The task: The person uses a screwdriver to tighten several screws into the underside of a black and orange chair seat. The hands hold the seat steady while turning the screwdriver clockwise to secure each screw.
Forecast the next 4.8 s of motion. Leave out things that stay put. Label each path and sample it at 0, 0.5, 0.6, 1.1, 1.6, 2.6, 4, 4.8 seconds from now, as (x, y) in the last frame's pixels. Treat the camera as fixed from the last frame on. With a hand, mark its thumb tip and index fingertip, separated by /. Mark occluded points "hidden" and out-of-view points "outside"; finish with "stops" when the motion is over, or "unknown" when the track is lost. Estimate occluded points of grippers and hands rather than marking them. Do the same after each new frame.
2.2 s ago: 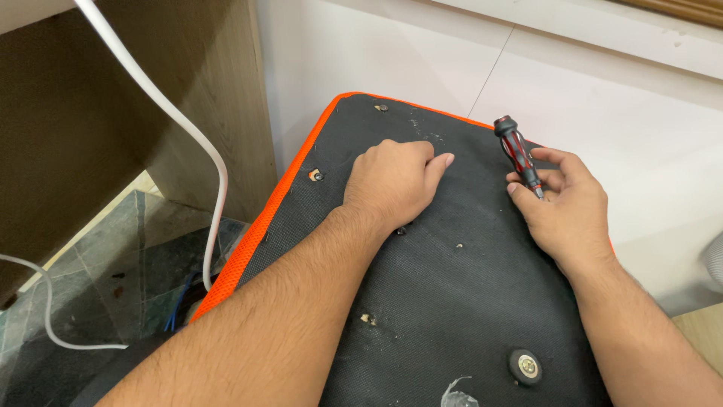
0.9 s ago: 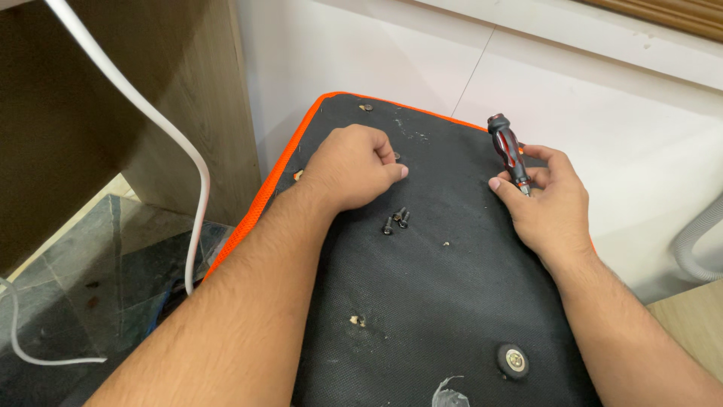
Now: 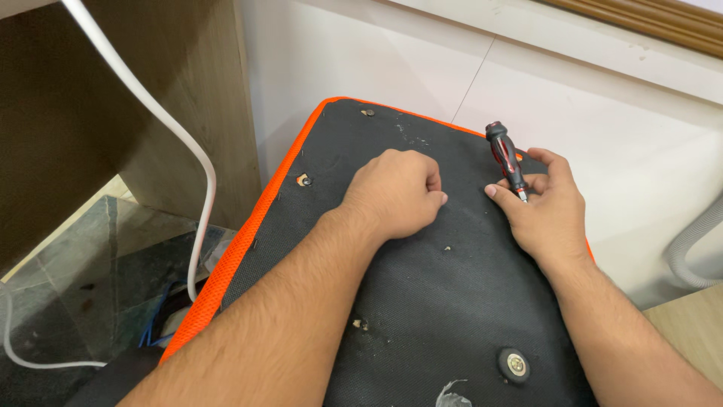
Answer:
red and black screwdriver: (511, 171) (527, 167) (531, 165) (600, 187) (623, 152) (546, 127) (518, 136) (524, 138)
left hand: (442, 197)/(431, 199) (506, 190)/(503, 175) (506, 186)/(506, 174) (493, 174)/(488, 163) (493, 168)/(488, 165) (497, 171)/(492, 159) (495, 189)/(486, 183) (495, 194)/(487, 191)
right hand: (495, 194)/(534, 156) (510, 183)/(539, 156) (511, 180)/(538, 157) (625, 172)/(594, 170) (608, 143)/(634, 138) (516, 139)/(519, 139) (514, 151)/(514, 159) (517, 154)/(519, 160)

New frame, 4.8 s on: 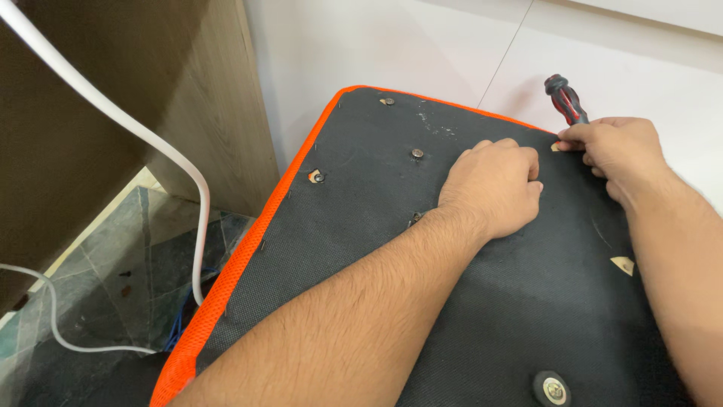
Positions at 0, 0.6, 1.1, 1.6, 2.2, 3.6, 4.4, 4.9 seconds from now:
right hand: (566, 133)/(567, 141) (561, 133)/(566, 141) (562, 142)/(563, 145) (561, 141)/(570, 152) (552, 142)/(570, 151) (555, 131)/(566, 143) (555, 143)/(575, 152) (555, 142)/(568, 142)

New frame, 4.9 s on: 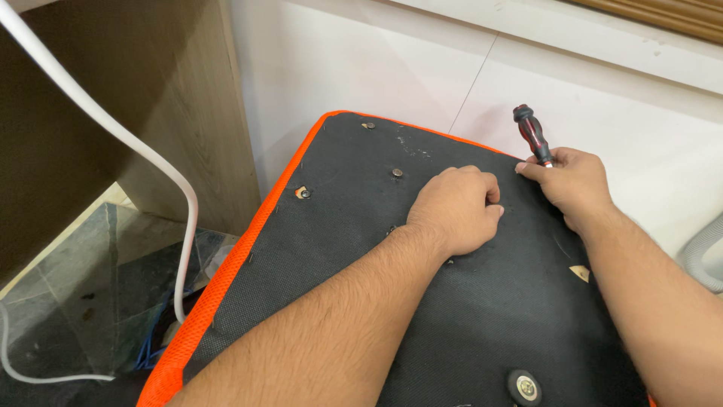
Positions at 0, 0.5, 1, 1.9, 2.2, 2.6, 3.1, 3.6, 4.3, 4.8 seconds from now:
red and black screwdriver: (540, 149) (537, 149) (536, 150) (626, 135) (530, 123) (466, 110) (451, 99) (439, 97) (446, 114) (436, 108)
left hand: (499, 211)/(490, 206) (498, 211)/(489, 208) (491, 204)/(482, 200) (409, 83)/(431, 124) (408, 79)/(417, 128) (399, 85)/(420, 137) (403, 87)/(419, 125) (418, 157)/(408, 151) (410, 154)/(409, 166) (413, 149)/(410, 165)
right hand: (517, 166)/(528, 166) (519, 166)/(528, 170) (521, 169)/(539, 160) (597, 135)/(599, 131) (503, 130)/(510, 123) (444, 122)/(448, 110) (429, 115)/(435, 102) (407, 118)/(436, 112) (412, 145)/(411, 144) (414, 141)/(409, 139)

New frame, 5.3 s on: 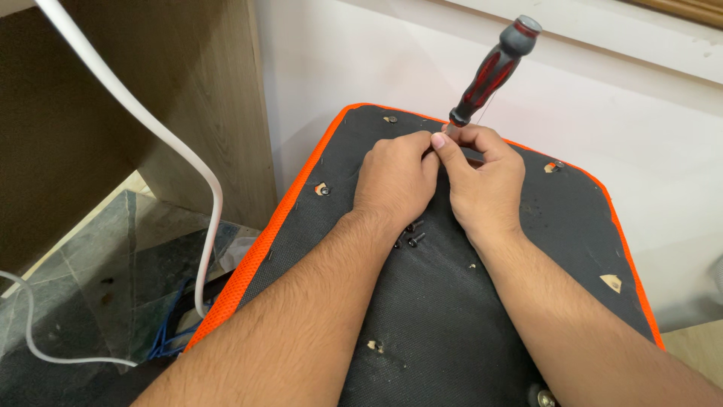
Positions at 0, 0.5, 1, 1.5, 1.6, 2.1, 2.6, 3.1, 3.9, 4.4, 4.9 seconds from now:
right hand: (442, 139)/(444, 139) (436, 136)/(431, 133) (441, 141)/(443, 144) (437, 136)/(433, 131) (440, 138)/(439, 137) (442, 141)/(439, 127) (440, 140)/(438, 135) (441, 141)/(438, 135) (439, 138)/(435, 132) (437, 138)/(440, 140) (455, 126)/(445, 117)

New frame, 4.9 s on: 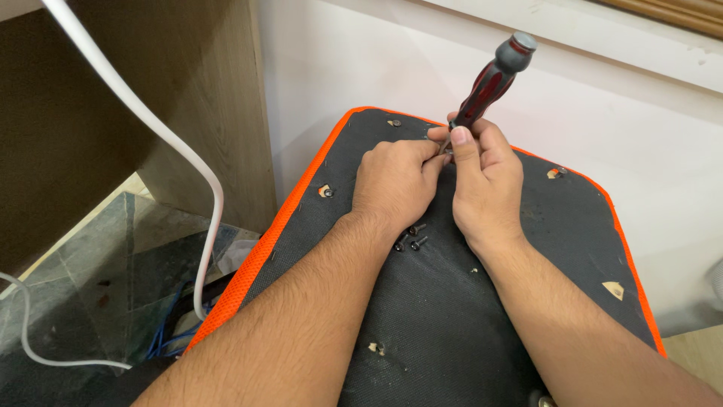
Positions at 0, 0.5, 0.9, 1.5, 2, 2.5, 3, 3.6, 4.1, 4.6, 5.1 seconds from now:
right hand: (458, 129)/(448, 120) (446, 130)/(451, 123) (447, 131)/(471, 124) (451, 131)/(464, 119) (452, 129)/(448, 108) (444, 131)/(453, 124) (441, 133)/(447, 126) (450, 132)/(454, 110) (449, 127)/(453, 126) (444, 124)/(456, 119) (449, 127)/(454, 121)

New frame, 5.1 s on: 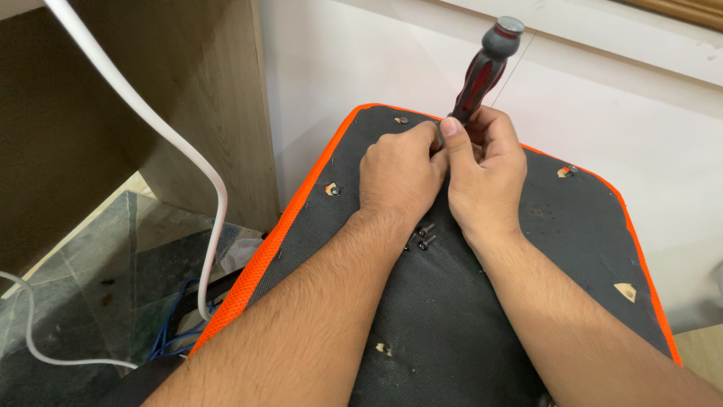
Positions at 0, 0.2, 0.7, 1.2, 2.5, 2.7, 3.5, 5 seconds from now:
red and black screwdriver: (465, 106) (468, 102) (472, 102) (476, 107) (482, 107) (474, 106) (473, 104) (467, 107)
right hand: (452, 123)/(457, 117) (457, 118)/(449, 106) (450, 126)/(457, 108) (451, 128)/(452, 117) (447, 133)/(436, 132) (443, 136)/(434, 133) (445, 134)/(434, 134) (439, 132)/(440, 143)

